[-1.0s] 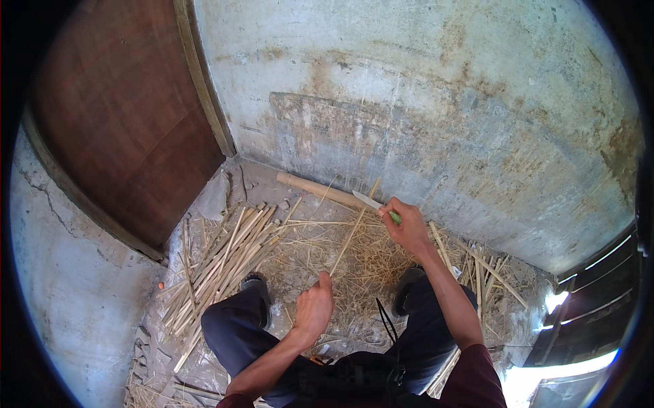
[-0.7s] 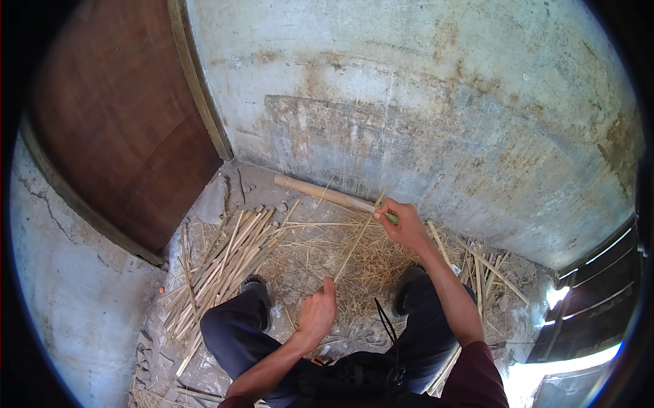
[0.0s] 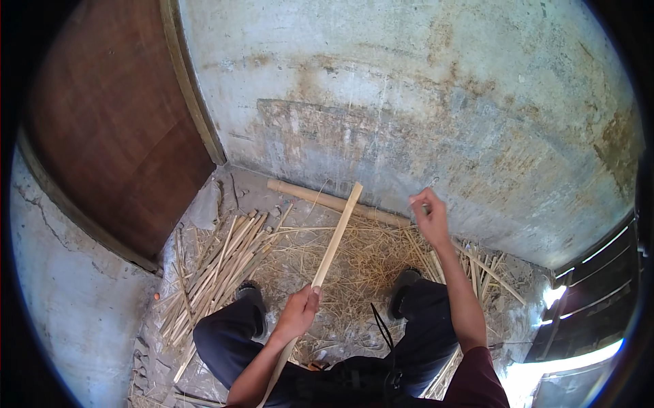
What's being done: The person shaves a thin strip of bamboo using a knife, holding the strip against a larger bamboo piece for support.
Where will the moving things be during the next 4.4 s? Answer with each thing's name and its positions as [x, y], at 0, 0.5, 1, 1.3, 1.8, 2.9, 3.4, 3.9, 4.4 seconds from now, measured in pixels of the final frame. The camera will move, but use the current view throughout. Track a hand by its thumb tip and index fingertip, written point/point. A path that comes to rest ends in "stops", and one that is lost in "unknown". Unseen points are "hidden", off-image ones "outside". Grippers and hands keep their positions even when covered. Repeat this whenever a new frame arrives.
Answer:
long flat bamboo strip: [324, 267] [329, 274] [332, 277] [333, 276] [328, 276] [328, 273] [326, 276] [330, 279] [334, 278]
green-handled knife: [421, 204] [347, 242] [391, 212] [374, 216] [357, 236] [352, 244] [349, 244] [357, 227] [361, 222]
right hand: [414, 201]/[414, 202] [355, 250]/[357, 247] [386, 210]/[388, 210] [379, 221]/[383, 222] [363, 243]/[369, 241] [357, 252]/[364, 251] [353, 249]/[360, 252] [362, 232]/[366, 234] [370, 228]/[373, 229]

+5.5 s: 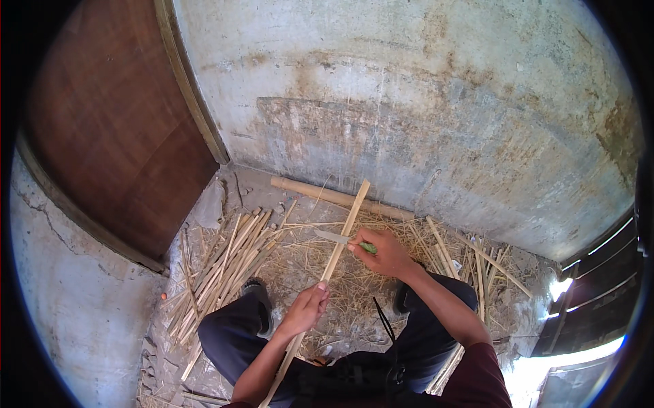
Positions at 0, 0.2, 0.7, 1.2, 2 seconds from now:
green-handled knife: [345, 241] [342, 244] [345, 243] [366, 215] [342, 248]
right hand: [352, 248]/[358, 247] [348, 252]/[354, 250] [349, 250]/[356, 249] [371, 221]/[372, 220] [346, 256]/[349, 252]

